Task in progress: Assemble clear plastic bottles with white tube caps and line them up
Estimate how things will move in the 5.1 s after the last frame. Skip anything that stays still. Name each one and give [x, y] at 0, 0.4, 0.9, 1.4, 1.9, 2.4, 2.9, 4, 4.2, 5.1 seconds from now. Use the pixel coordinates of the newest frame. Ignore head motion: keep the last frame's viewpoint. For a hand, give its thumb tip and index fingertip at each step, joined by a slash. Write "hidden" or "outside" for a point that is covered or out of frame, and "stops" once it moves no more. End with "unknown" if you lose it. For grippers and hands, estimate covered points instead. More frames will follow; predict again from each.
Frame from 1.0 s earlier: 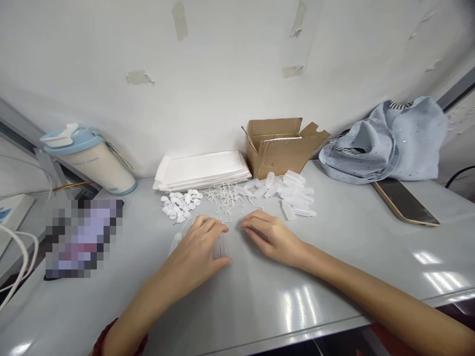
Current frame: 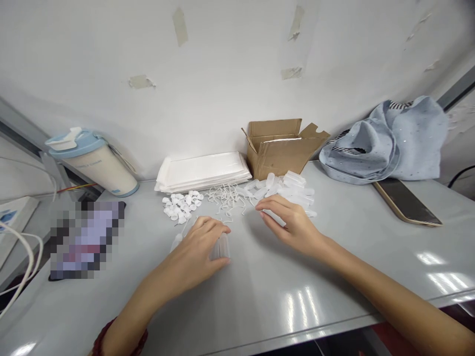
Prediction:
clear plastic bottle: [289, 211] [289, 211] [289, 211] [288, 212] [275, 208] [250, 241] [252, 234] [251, 234] [254, 237] [253, 243]
white tube cap: hidden hidden hidden hidden [221, 214] [240, 234] [242, 229] [243, 229] [248, 232] [249, 227]
left hand: [228, 257]/[233, 237] [223, 225]/[230, 221] [224, 233]/[234, 221] [224, 232]/[231, 218] [221, 217]/[229, 213] [235, 232]/[239, 233] [236, 232]/[244, 228] [235, 235]/[247, 235] [237, 244]/[253, 242] [254, 248]/[255, 229]
right hand: [264, 214]/[255, 213] [275, 206]/[279, 215] [293, 192]/[297, 202] [287, 205]/[296, 215] [273, 212]/[281, 214] [251, 249]/[256, 245] [253, 241]/[256, 237] [252, 243]/[244, 226] [252, 241]/[246, 227] [248, 231]/[249, 229]

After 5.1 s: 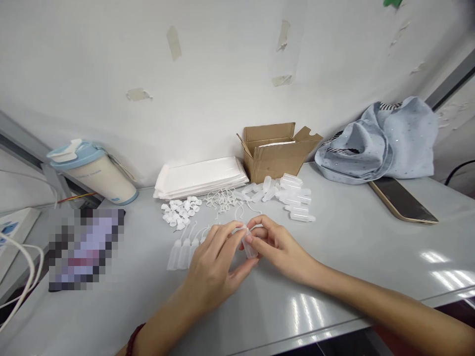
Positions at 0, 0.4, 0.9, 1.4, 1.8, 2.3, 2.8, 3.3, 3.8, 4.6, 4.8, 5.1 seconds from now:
clear plastic bottle: [250, 246] [242, 246] [236, 251] [234, 251] [233, 251] [233, 252] stops
white tube cap: [246, 230] [238, 232] [234, 236] [232, 237] [231, 237] [231, 237] [232, 237] [232, 237] [232, 237] [232, 237] [232, 237] hidden
clear plastic bottle: hidden hidden hidden hidden hidden hidden hidden hidden [282, 195] [265, 201] [253, 225] [246, 240]
white tube cap: hidden hidden hidden hidden hidden hidden hidden hidden [204, 206] [211, 211] [228, 225] [236, 231]
left hand: [252, 252]/[251, 233] [243, 256]/[242, 234] [235, 261]/[241, 243] [235, 262]/[238, 245] [234, 262]/[235, 247] [234, 263]/[237, 243] [230, 234]/[229, 223] [228, 219]/[227, 211] [204, 211]/[206, 202] [211, 216]/[213, 207] [224, 227]/[232, 228] [231, 234]/[236, 232]
right hand: [245, 235]/[246, 233] [243, 244]/[239, 238] [246, 253]/[236, 247] [246, 259]/[231, 244] [246, 257]/[232, 243] [245, 259]/[231, 245] [248, 247]/[238, 240] [282, 196]/[272, 190] [290, 196]/[279, 194] [271, 205]/[264, 199] [257, 230]/[250, 217] [250, 247]/[242, 234]

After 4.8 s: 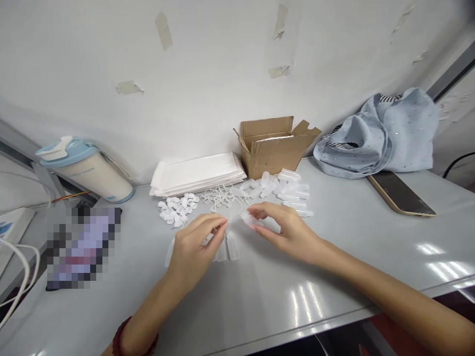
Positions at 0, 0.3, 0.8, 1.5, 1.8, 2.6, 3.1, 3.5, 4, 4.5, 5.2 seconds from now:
clear plastic bottle: [251, 221] [243, 236] [245, 234] [245, 237] [245, 237] [242, 244] [240, 246] [240, 246] [240, 248] stops
white tube cap: [225, 222] [233, 227] [238, 225] [240, 226] [241, 223] [240, 229] hidden hidden hidden hidden [236, 234]
white tube cap: hidden hidden hidden hidden hidden [251, 205] [251, 205] [251, 205] [251, 205] [251, 205] [243, 215]
left hand: [221, 223]/[229, 224] [228, 230]/[233, 229] [229, 233]/[243, 230] [229, 232]/[240, 228] [239, 238]/[243, 226] [244, 251]/[247, 232] [240, 253]/[246, 235] [239, 256]/[245, 236] [238, 258]/[242, 237] [238, 240]/[236, 225] [227, 229]/[228, 218]
right hand: [254, 226]/[247, 213] [247, 243]/[239, 230] [248, 240]/[238, 221] [247, 235]/[235, 227] [247, 232]/[237, 226] [250, 238]/[237, 237] [247, 245]/[236, 239] [248, 247]/[236, 240] [249, 245]/[238, 239] [255, 223]/[246, 217] [255, 222]/[252, 223]

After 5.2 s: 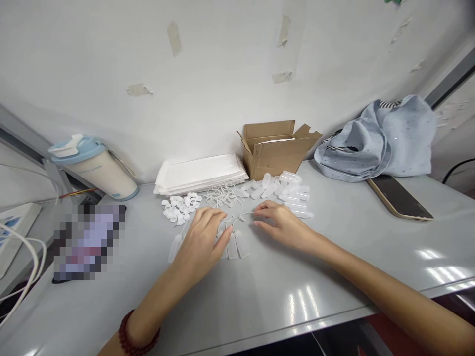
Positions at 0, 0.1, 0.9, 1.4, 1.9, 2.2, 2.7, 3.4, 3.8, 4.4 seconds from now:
clear plastic bottle: hidden hidden hidden hidden [270, 196] [264, 203] [246, 232] [247, 227] [249, 227] [251, 229]
white tube cap: [245, 215] [245, 215] [249, 227] [244, 231] [235, 226] [234, 224] [237, 225] [241, 218] [245, 219] [246, 217]
left hand: [229, 227]/[230, 217] [229, 228]/[231, 218] [235, 234]/[238, 219] [240, 237]/[248, 237] [232, 230]/[237, 231] [231, 228]/[235, 229] [233, 230]/[238, 226] [235, 236]/[245, 221] stops
right hand: [256, 221]/[253, 222] [258, 222]/[254, 223] [263, 211]/[253, 211] [257, 220]/[248, 218] [280, 197]/[265, 196] [267, 207]/[256, 203] [249, 241]/[235, 230] [249, 235]/[240, 214] [248, 236]/[248, 225] [247, 233]/[247, 221]

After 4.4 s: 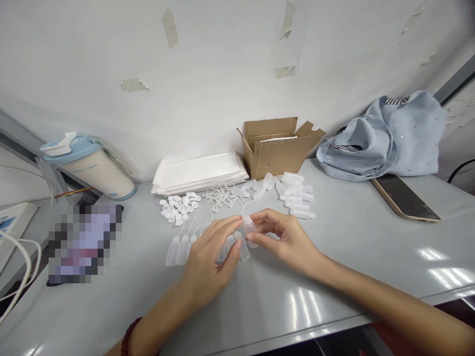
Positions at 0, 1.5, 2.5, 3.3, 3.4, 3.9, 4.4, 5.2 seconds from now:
clear plastic bottle: [251, 232] [249, 245] stops
white tube cap: [246, 220] [245, 228] stops
clear plastic bottle: hidden hidden hidden [289, 187] [287, 186] [249, 216] [248, 218] [251, 221]
white tube cap: hidden hidden hidden hidden [216, 205] [236, 209] [241, 208] [246, 211]
left hand: [236, 241]/[246, 222] [248, 254]/[254, 232] [249, 246]/[244, 226] [224, 221]/[223, 212] [222, 218]/[222, 211] [225, 222]/[234, 208] [238, 238]/[244, 211] [245, 252]/[247, 216]
right hand: [247, 236]/[247, 223] [255, 243]/[251, 247] [287, 198]/[274, 191] [307, 193]/[288, 192] [303, 191]/[286, 188] [257, 223]/[251, 212] [253, 228]/[247, 207] [253, 228]/[248, 210]

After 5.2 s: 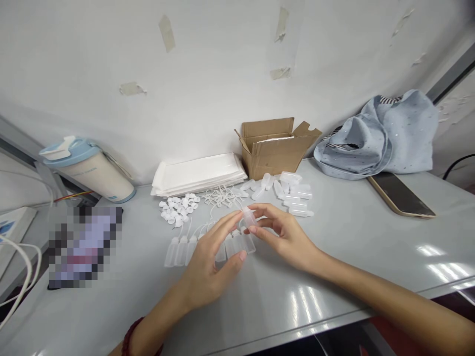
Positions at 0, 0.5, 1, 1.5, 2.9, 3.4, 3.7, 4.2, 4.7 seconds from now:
clear plastic bottle: [250, 221] [253, 221] [251, 222] [252, 235] [255, 240] stops
white tube cap: [245, 211] [247, 210] [247, 213] [248, 222] [252, 225] stops
white tube cap: hidden hidden hidden hidden hidden hidden [230, 201] [225, 194] [219, 197]
left hand: [244, 251]/[246, 215] [242, 249]/[250, 215] [243, 244]/[251, 219] [251, 246]/[253, 227] [255, 251]/[255, 228] [226, 213]/[229, 206] [224, 207]/[234, 209] [222, 201]/[229, 196] [223, 207]/[219, 193]
right hand: [252, 227]/[246, 209] [252, 229]/[249, 210] [250, 230]/[249, 217] [250, 235]/[252, 233] [262, 230]/[254, 236] [284, 207]/[278, 210] [296, 210]/[291, 207] [303, 211]/[295, 212] [287, 203]/[281, 197]

